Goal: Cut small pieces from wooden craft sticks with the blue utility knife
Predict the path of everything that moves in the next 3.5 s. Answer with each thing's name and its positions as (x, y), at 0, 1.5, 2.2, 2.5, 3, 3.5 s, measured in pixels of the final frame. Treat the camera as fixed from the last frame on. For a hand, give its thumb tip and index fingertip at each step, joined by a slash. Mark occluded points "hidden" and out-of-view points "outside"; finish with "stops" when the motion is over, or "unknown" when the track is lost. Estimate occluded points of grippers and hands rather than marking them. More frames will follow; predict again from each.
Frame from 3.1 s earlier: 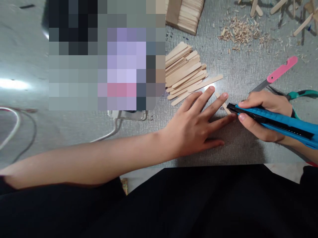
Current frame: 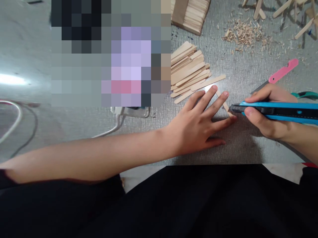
blue utility knife: (279, 111) (269, 113) (268, 113) stops
left hand: (221, 142)/(235, 117) (222, 143)/(238, 113) (222, 142)/(239, 113) (222, 143)/(240, 113) (223, 142)/(241, 112) (224, 140)/(238, 111)
right hand: (243, 112)/(248, 107) (239, 113)/(239, 106) (239, 113)/(240, 107) stops

